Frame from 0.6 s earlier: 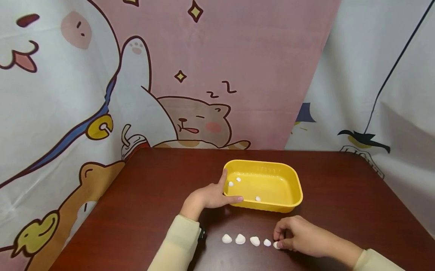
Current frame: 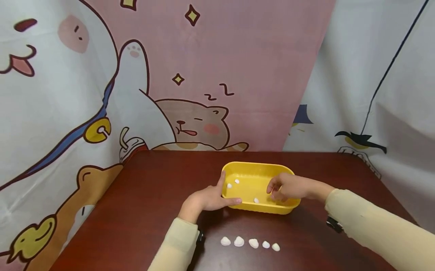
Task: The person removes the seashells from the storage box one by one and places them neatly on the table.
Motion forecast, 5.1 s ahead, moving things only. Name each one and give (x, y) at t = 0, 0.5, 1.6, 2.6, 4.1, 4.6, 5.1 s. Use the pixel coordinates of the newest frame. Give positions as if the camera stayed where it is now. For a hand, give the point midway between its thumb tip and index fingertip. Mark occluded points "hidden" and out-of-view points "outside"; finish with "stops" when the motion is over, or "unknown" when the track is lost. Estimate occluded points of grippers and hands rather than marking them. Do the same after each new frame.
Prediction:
right hand: (275, 199) (265, 203) (240, 205) (248, 197) (246, 206) (260, 202) (266, 194)

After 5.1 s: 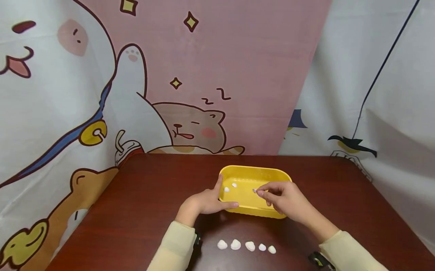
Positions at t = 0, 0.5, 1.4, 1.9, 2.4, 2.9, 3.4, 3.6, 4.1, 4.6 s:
small white seashell: hidden (260, 211) (306, 234) (296, 237) (289, 242) (282, 248) stops
right hand: (262, 196) (262, 210) (309, 234) (299, 240) (286, 249) stops

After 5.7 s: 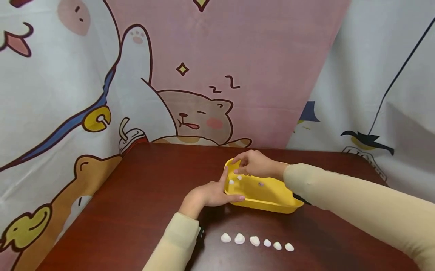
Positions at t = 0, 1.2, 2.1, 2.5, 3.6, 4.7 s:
small white seashell: (231, 181) (231, 182) (250, 162) (281, 198) (300, 246) (301, 247)
right hand: (239, 170) (237, 183) (254, 166) (285, 200) (305, 249) (280, 192)

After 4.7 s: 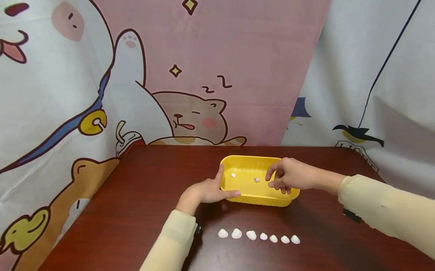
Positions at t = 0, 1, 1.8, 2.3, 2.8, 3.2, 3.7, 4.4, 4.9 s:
white seashell with purplish inside: (257, 180) (256, 181) (256, 181) (258, 172) (279, 183) (306, 228) (310, 239) (306, 240) (306, 240)
right hand: (273, 187) (259, 183) (261, 185) (262, 174) (284, 186) (309, 229) (315, 241) stops

